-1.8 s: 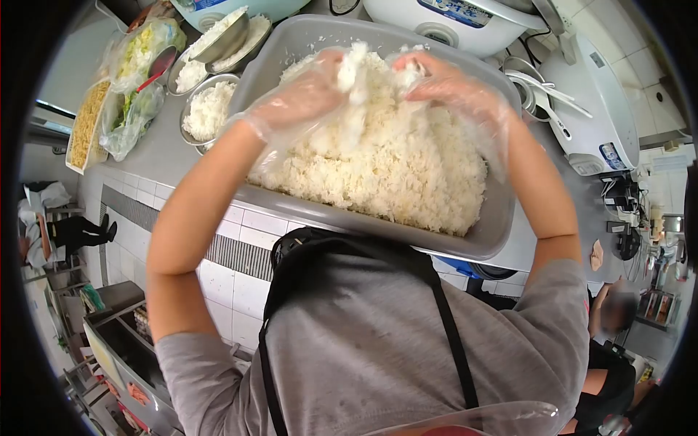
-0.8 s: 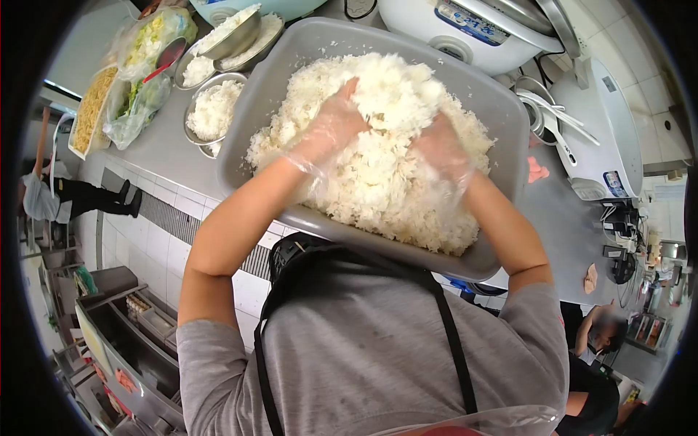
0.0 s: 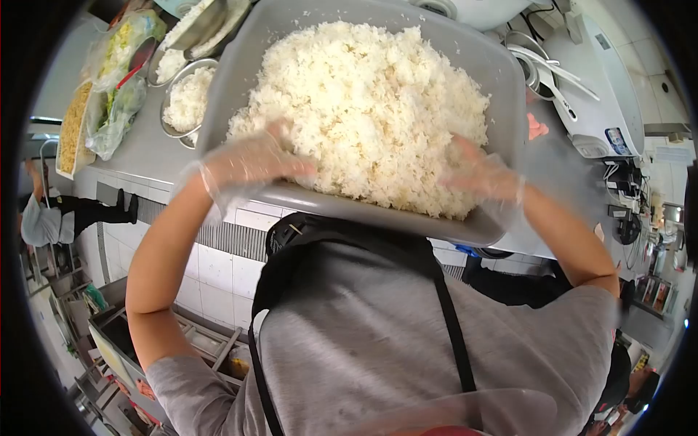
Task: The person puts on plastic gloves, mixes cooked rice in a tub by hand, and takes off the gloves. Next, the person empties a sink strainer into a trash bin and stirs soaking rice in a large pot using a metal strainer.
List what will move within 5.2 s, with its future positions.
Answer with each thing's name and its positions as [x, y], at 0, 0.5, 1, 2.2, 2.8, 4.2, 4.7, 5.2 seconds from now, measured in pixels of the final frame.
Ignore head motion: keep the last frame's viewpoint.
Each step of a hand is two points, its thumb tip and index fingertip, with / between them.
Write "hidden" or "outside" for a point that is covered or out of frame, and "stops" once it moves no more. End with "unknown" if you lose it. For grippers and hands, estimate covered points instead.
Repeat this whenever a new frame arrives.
cooked white rice: [362, 118] [361, 110] [361, 122] [355, 101] [354, 113] [343, 110] [342, 123] [350, 114]
left hand: [308, 153]/[297, 121] [374, 146]/[363, 100] [357, 48]/[353, 42] [366, 119]/[333, 82] [305, 59]/[305, 45] [269, 90]/[263, 70] [229, 63]/[238, 63] [255, 54]/[269, 57]
right hand: [440, 180]/[456, 128] [370, 168]/[388, 101] [412, 43]/[390, 18] [390, 138]/[406, 93] [414, 51]/[409, 46] [337, 6]/[345, 8] [268, 98]/[264, 89] [399, 91]/[401, 74]

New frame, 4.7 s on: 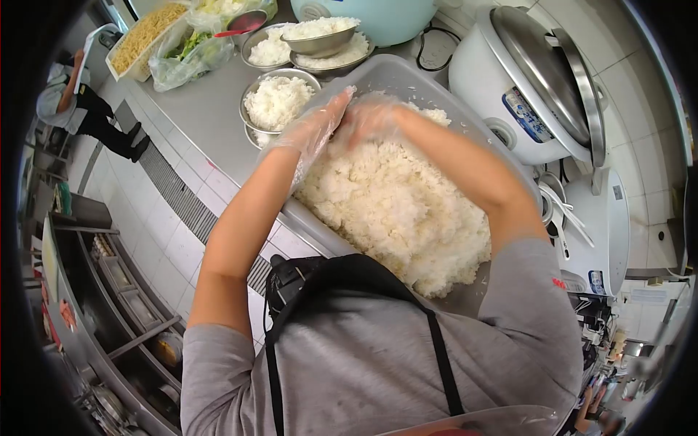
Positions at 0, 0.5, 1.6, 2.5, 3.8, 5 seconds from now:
cooked white rice: [397, 201] [412, 199] [439, 209] [416, 209] [429, 200] [420, 199]
left hand: [342, 100]/[339, 99] [381, 116]/[376, 118] [501, 159]/[508, 142] [464, 185]/[465, 155] [407, 228]/[420, 184] [388, 248]/[391, 214]
right hand: [347, 146]/[344, 134] [452, 197]/[457, 183] [510, 155]/[493, 140] [424, 205]/[469, 160] [414, 247]/[439, 214] [400, 272]/[401, 247]

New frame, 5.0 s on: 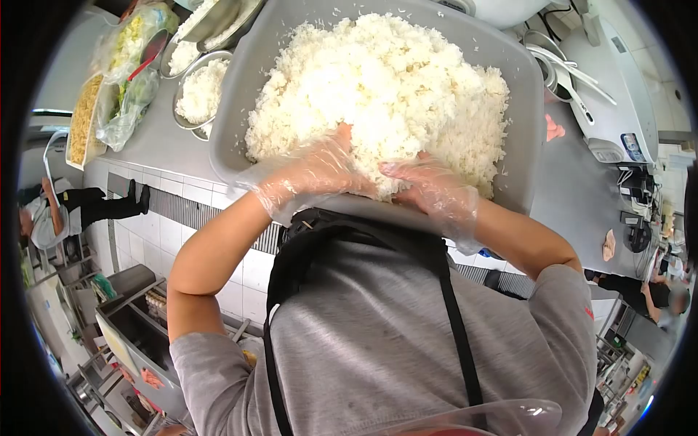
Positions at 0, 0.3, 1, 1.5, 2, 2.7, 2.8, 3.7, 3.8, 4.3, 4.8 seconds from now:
cooked white rice: [378, 105] [379, 104] [378, 120] [367, 114] [385, 112] [370, 117] [371, 119] [360, 117] [358, 118] [365, 120] [363, 122]
left hand: [364, 174]/[356, 136] [382, 149]/[381, 97] [332, 84]/[337, 53] [335, 52]/[312, 24] [322, 94]/[307, 65] [367, 66]/[350, 40] [326, 37]/[316, 36] [309, 77]/[290, 56] [295, 66]/[277, 64] [300, 62]/[288, 43] [317, 16]/[304, 9]
right hand: [390, 195]/[384, 166] [400, 158]/[392, 141] [451, 106]/[440, 80] [372, 151]/[347, 106] [469, 41]/[474, 36] [391, 66]/[394, 63] [398, 40]/[405, 37] [301, 66]/[313, 43] [318, 24]/[321, 37] [308, 29]/[312, 31] [350, 12]/outside

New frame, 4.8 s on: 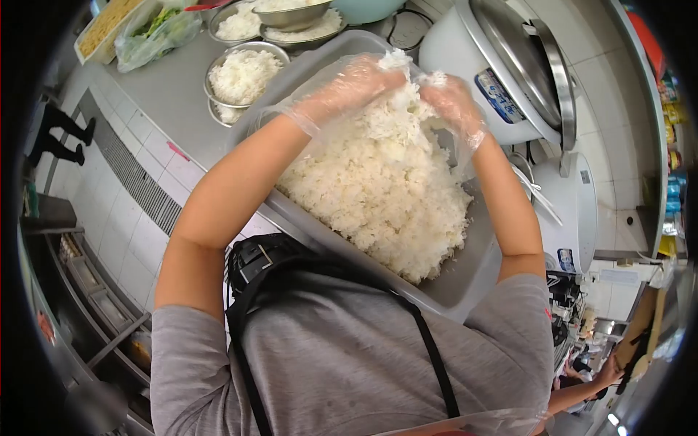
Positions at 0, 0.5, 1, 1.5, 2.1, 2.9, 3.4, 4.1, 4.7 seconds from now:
cooked white rice: [378, 183] [380, 177] [379, 183] [407, 189] [398, 180] [412, 200] [394, 175] [397, 201] [362, 177]
left hand: [400, 87]/[383, 69] [397, 137]/[391, 110] [410, 193]/[403, 134] [490, 154]/[467, 133] [379, 252]/[399, 187] [475, 152]/[463, 123] [365, 226]/[378, 165] [446, 170]/[444, 141] [335, 88]/[333, 87]
right hand: [416, 96]/[411, 79] [447, 123]/[440, 127] [439, 191]/[446, 177] [490, 173]/[488, 167] [413, 239]/[428, 219] [482, 191]/[498, 166] [372, 247]/[403, 211] [449, 200]/[460, 178] [377, 181]/[376, 147]

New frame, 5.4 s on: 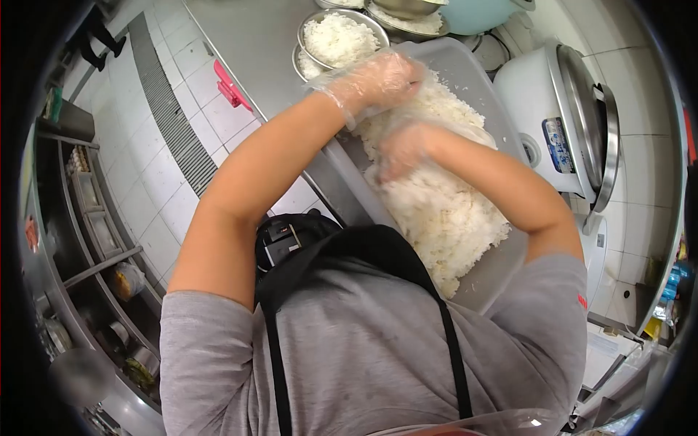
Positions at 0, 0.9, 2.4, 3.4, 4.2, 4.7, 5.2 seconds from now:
cooked white rice: [434, 183] [439, 177] [456, 176] [455, 195] [472, 208] [453, 187] [449, 176]
left hand: [416, 79]/[415, 74] [441, 82]/[420, 90] [416, 152]/[413, 120] [437, 209]/[480, 176] [481, 202]/[495, 165] [390, 132]/[401, 113] [438, 121]/[463, 107]
right hand: [383, 174]/[388, 162] [444, 78]/[441, 82] [422, 234]/[473, 188] [494, 223]/[493, 218] [514, 186]/[517, 166] [459, 260]/[475, 247] [503, 149]/[505, 144]

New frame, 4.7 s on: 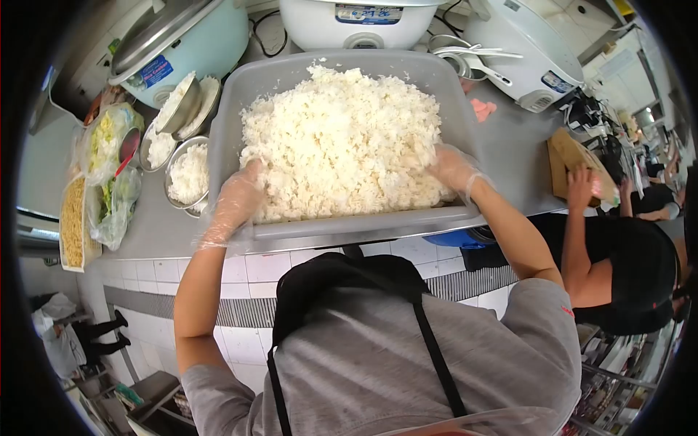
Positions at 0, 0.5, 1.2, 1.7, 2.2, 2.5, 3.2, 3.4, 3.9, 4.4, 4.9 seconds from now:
cooked white rice: [344, 144] [327, 144] [313, 159] [319, 155] [297, 167] [325, 153] [298, 165] [308, 160] [325, 151] [338, 172] [369, 167]
left hand: [265, 180]/[258, 161] [271, 138]/[269, 109] [249, 118]/[241, 110] [301, 183]/[297, 133] [274, 117]/[274, 114] [274, 127]/[266, 105] [269, 125]/[267, 111] [274, 128]/[268, 122] [318, 204]/[355, 176] [405, 89]/[393, 77] [387, 89]/[393, 61]
right hand: [422, 168]/[424, 144] [337, 76]/[340, 67] [319, 113]/[322, 91] [375, 170]/[394, 138] [298, 90]/[329, 116] [397, 93]/[415, 87] [286, 103]/[313, 108] [305, 118]/[323, 108] [406, 154]/[424, 138] [429, 86]/[440, 96] [429, 67]/[424, 57]

